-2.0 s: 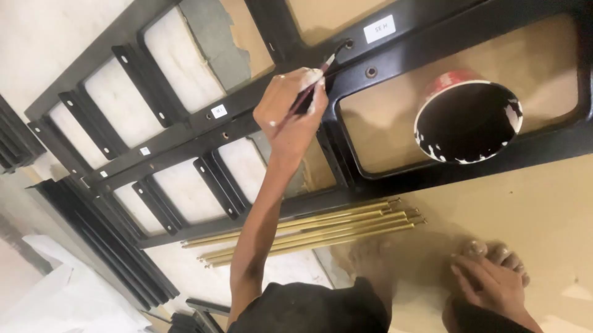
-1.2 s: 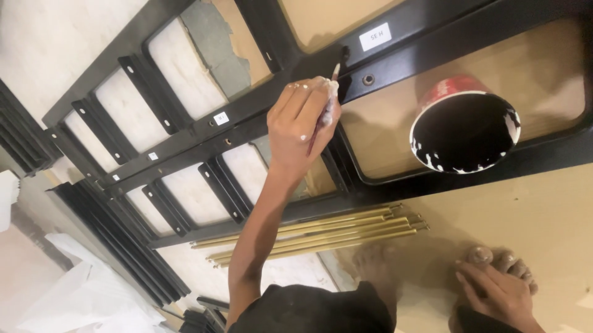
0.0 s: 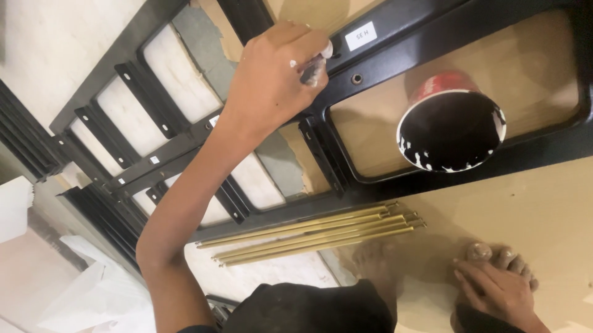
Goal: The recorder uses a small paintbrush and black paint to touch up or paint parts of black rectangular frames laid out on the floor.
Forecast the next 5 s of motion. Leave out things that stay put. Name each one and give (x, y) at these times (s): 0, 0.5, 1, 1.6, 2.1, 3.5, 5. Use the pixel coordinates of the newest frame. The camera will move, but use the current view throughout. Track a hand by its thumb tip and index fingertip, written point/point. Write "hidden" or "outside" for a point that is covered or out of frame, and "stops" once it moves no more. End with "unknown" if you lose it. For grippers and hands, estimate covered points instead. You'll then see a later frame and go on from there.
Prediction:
small maroon-handled paintbrush: (313, 67) (312, 65) (290, 91) (421, 156) (367, 158) (320, 121) (345, 131)
left hand: (318, 64)/(316, 54) (315, 67)/(313, 55) (325, 90)/(325, 79) (425, 146)/(433, 140) (390, 171)/(391, 150) (334, 118)/(331, 108) (349, 116)/(355, 106)

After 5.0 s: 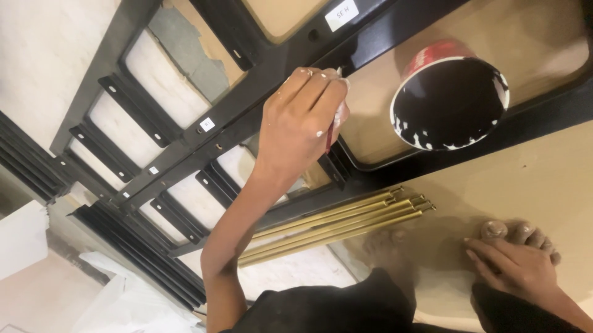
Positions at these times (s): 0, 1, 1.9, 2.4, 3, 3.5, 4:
small maroon-handled paintbrush: (334, 116) (318, 73) outside outside outside (189, 260) (237, 193)
red paper cup of black paint: (448, 97) (448, 97) (448, 97) (412, 76) (250, 199) (250, 192) (250, 194)
left hand: (336, 99)/(340, 87) (331, 76)/(327, 63) outside outside outside (197, 261)/(197, 258) (237, 194)/(234, 193)
right hand: (471, 256)/(468, 240) (469, 258)/(468, 243) (450, 157)/(561, 163) (409, 113)/(404, 91) (257, 216)/(240, 183) (270, 209)/(238, 176) (372, 297)/(392, 281)

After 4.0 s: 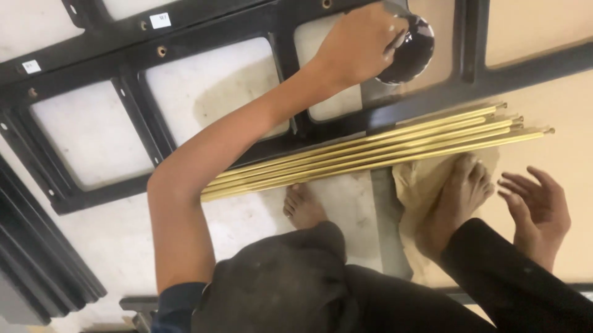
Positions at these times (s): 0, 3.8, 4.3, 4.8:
small maroon-handled paintbrush: (398, 39) outside outside (357, 34)
left hand: (391, 43)/(391, 40) outside unknown

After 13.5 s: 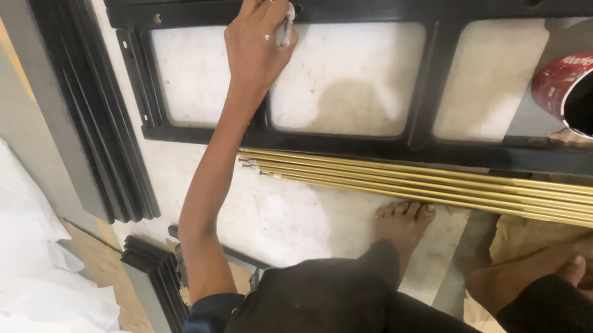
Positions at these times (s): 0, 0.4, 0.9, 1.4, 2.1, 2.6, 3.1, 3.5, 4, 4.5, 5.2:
small maroon-handled paintbrush: (285, 23) (282, 7) (265, 6) (246, 6) (343, 207) (227, 254) (215, 86) (273, 69) (294, 68) (262, 75) outside
red paper cup of black paint: (571, 94) (571, 94) (571, 94) (571, 94) outside outside (351, 78) (315, 66) (320, 75) stops
left hand: (287, 23)/(286, 11) (289, 13)/(283, 6) (285, 6)/(275, 2) (253, 8)/(247, 8) (337, 210)/(331, 210) (226, 255)/(222, 249) (235, 87)/(229, 84) (280, 74)/(278, 59) (297, 83)/(298, 64) (268, 88)/(266, 69) outside

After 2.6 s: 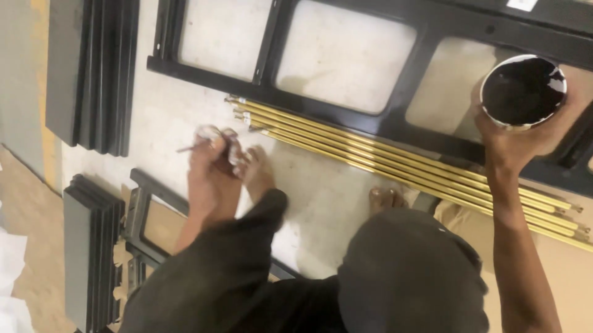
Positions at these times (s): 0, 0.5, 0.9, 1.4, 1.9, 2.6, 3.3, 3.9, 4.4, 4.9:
small maroon-handled paintbrush: (221, 140) (256, 5) (296, 25) (311, 32) (286, 27) outside outside outside outside outside
red paper cup of black paint: (523, 92) (352, 51) (326, 40) (327, 48) stops
left hand: (221, 139)/(217, 136) (271, 12)/(267, 7) (299, 32)/(302, 17) (309, 45)/(315, 30) (288, 38)/(291, 22) outside outside outside outside outside
right hand: (476, 108)/(543, 83) (334, 78)/(377, 30) (313, 62)/(343, 20) (308, 93)/(354, 57) (280, 112)/(294, 99) outside outside outside outside outside

